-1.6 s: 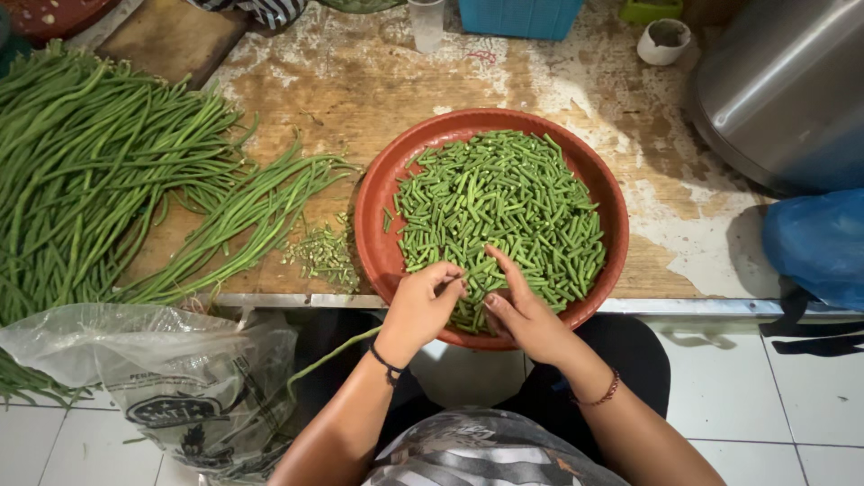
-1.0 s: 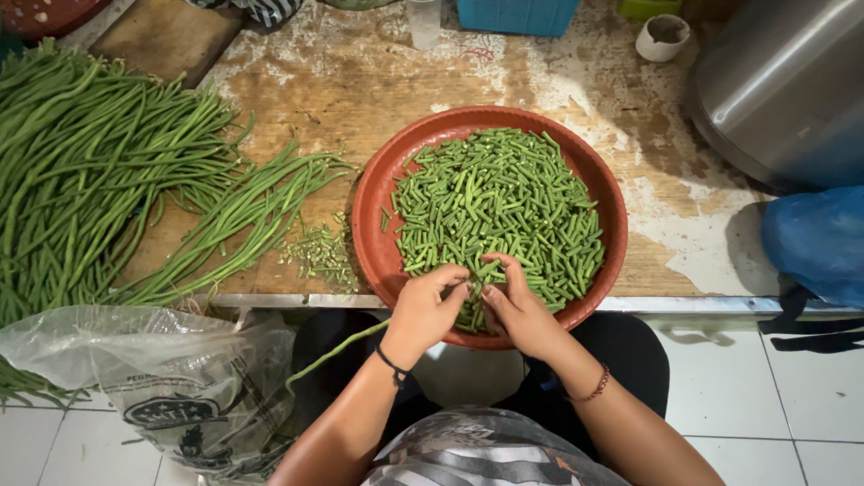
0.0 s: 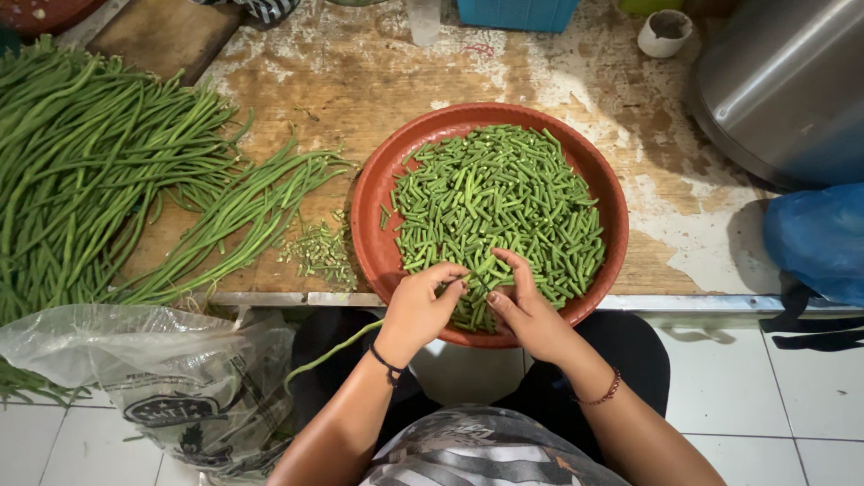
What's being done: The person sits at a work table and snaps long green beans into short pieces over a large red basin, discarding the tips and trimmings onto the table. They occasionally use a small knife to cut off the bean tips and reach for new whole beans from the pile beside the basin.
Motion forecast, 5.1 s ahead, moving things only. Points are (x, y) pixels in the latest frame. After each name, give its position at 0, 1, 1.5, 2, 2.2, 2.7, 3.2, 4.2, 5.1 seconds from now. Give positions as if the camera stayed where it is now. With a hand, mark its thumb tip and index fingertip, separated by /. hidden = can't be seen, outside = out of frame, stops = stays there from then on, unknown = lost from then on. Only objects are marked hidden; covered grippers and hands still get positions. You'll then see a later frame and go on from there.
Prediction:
right hand: (491, 298)/(493, 255) (487, 288)/(491, 263) (489, 288)/(476, 267) (505, 286)/(498, 255) (492, 294)/(481, 272) (495, 296)/(494, 254) (494, 286)/(497, 255) (495, 295)/(497, 254) (495, 293)/(487, 269)

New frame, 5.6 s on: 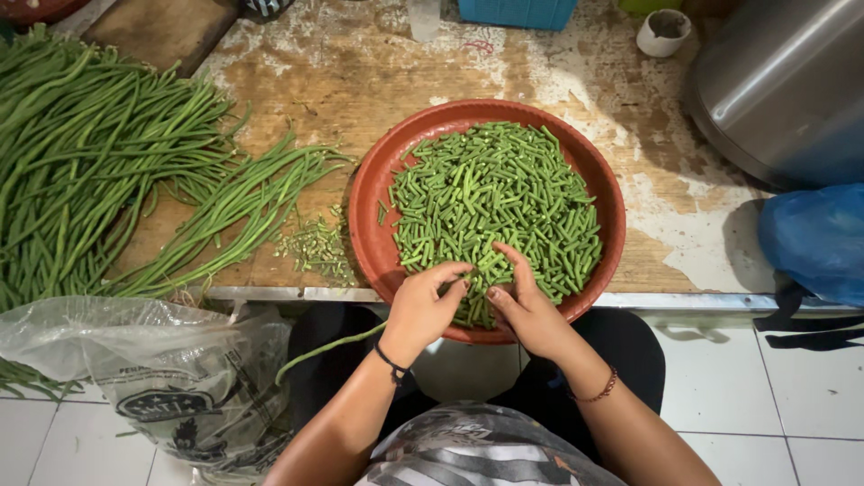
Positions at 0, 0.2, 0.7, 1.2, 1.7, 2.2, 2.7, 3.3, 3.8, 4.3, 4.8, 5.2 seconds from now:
left hand: (464, 284)/(467, 266) (464, 285)/(466, 269) (466, 283)/(466, 272) (462, 284)/(461, 271) (461, 284)/(461, 274) (449, 282)/(453, 274) (461, 284)/(460, 270) (461, 290)/(460, 270) (462, 288)/(463, 275) (463, 287)/(461, 275) (459, 288)/(460, 279) (465, 295)/(466, 287)
right hand: (492, 293)/(495, 248) (490, 291)/(491, 258) (485, 294)/(475, 271) (484, 294)/(486, 255) (483, 284)/(485, 252) (487, 285)/(481, 261) (481, 294)/(478, 264) (479, 296)/(472, 275) (484, 296)/(481, 268) (487, 294)/(484, 264) (482, 302)/(480, 258) (479, 291)/(479, 266)

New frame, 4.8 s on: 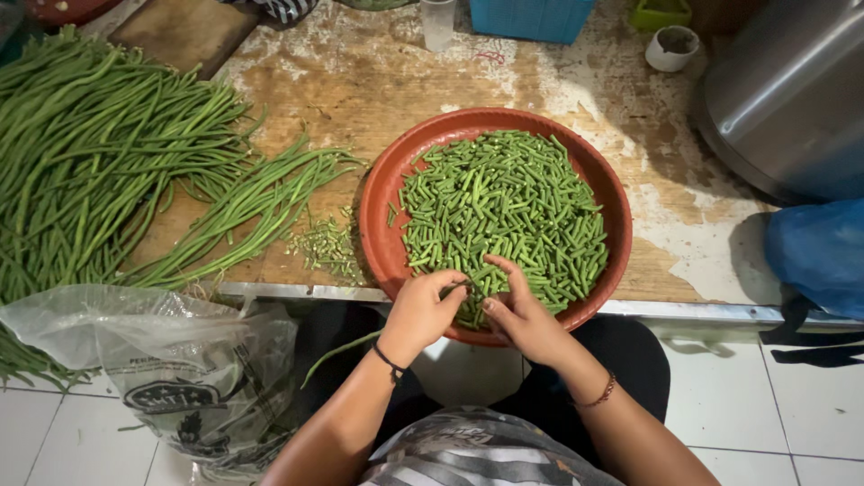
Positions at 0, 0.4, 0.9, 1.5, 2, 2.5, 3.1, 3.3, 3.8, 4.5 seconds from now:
long green bean: (378, 333) (385, 327) (377, 337) (381, 343) (392, 336) (373, 349) (389, 332) (388, 342) (385, 319) (389, 313)
left hand: (465, 292)/(466, 283) (471, 299)/(472, 291) (467, 292)/(462, 279) (470, 290)/(470, 278) (479, 299)/(481, 288) (466, 292)/(469, 287) (474, 304)/(474, 299) (475, 298)/(476, 291) (466, 293)/(468, 284) (470, 293)/(471, 280)

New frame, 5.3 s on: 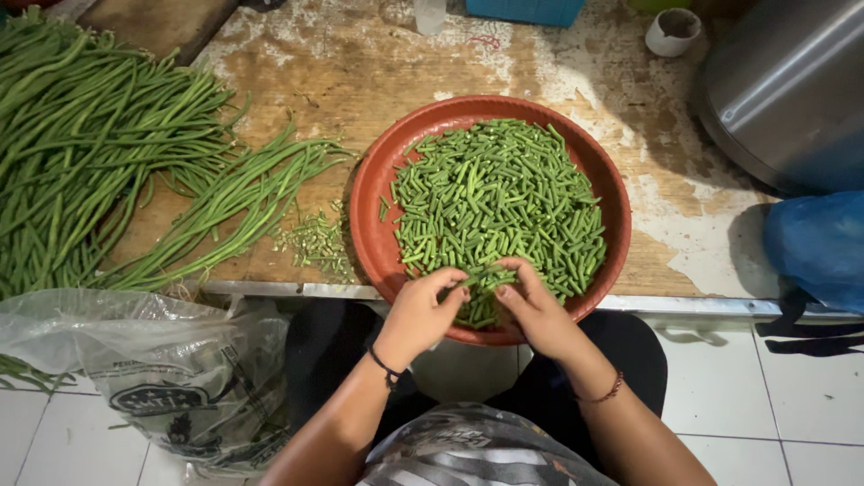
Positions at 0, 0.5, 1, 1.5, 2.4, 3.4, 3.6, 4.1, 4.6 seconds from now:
long green bean: (467, 278) (466, 284) (478, 287) (464, 280) (485, 280) (474, 280) (478, 286) (465, 278) (477, 279)

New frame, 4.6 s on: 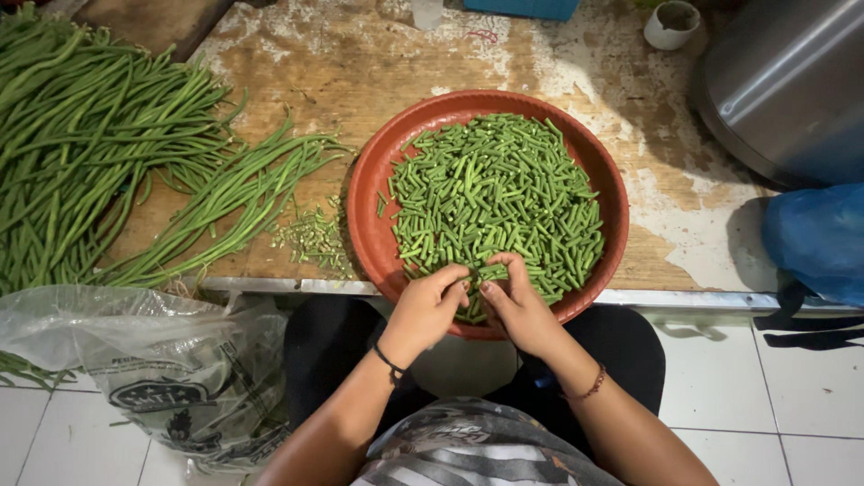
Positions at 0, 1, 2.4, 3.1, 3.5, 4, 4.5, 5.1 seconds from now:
small knife with black and blue handle: (520, 350) hidden hidden hidden hidden (524, 332) (568, 340) (571, 306)
long green bean: (475, 274) (469, 273) (469, 275) (471, 273) (469, 276) (435, 267) hidden hidden
left hand: (463, 284)/(469, 272) (461, 278)/(468, 278) (458, 278)/(466, 278) (461, 279)/(469, 278) (460, 286)/(464, 287) (437, 269)/(438, 267) (352, 218)/(343, 211) (245, 161)/(242, 158)
right hand: (484, 286)/(486, 266) (482, 299)/(480, 258) (480, 299)/(476, 268) (487, 292)/(482, 269) (478, 299)/(474, 271) (483, 272)/(482, 250) (542, 285)/(522, 259) (544, 286)/(523, 270)

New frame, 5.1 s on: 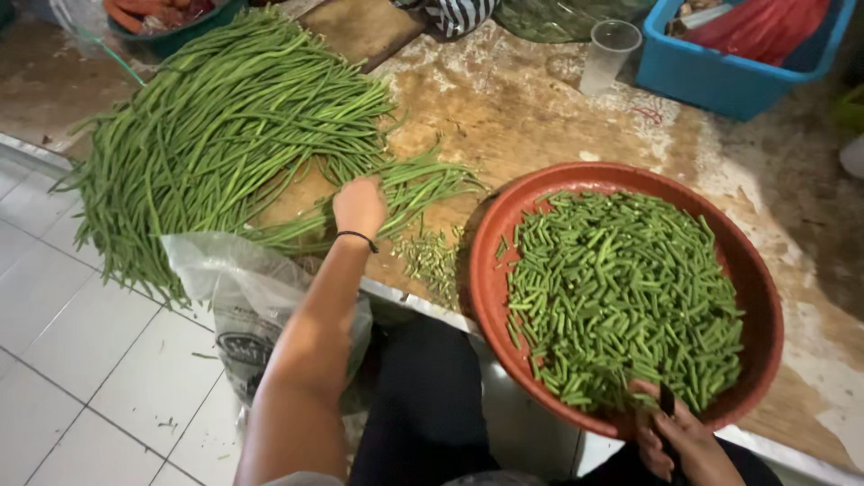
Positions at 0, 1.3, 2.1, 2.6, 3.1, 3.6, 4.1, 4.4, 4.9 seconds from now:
small knife with black and blue handle: (671, 429) (634, 388) (502, 403) (511, 319) (516, 307) (522, 295) (568, 422) (703, 351) (611, 302)
long green bean: (354, 208) (411, 258) (414, 435) (403, 443) (403, 442) (402, 446) (395, 440) (449, 352) (392, 368)
left hand: (391, 172)/(388, 168) (527, 258)/(544, 235) (471, 301)/(494, 294) (467, 269)/(478, 268) (461, 268)/(471, 271) (445, 267)/(448, 262) (453, 276)/(456, 269) (542, 233)/(553, 222) (573, 271)/(584, 272)
right hand: (645, 395)/(620, 366) (644, 331)/(613, 291) (455, 417)/(460, 403) (496, 302)/(487, 267) (468, 286)/(462, 268) (470, 248)/(458, 240) (594, 392)/(542, 387) (725, 337)/(686, 287) (600, 305)/(618, 252)

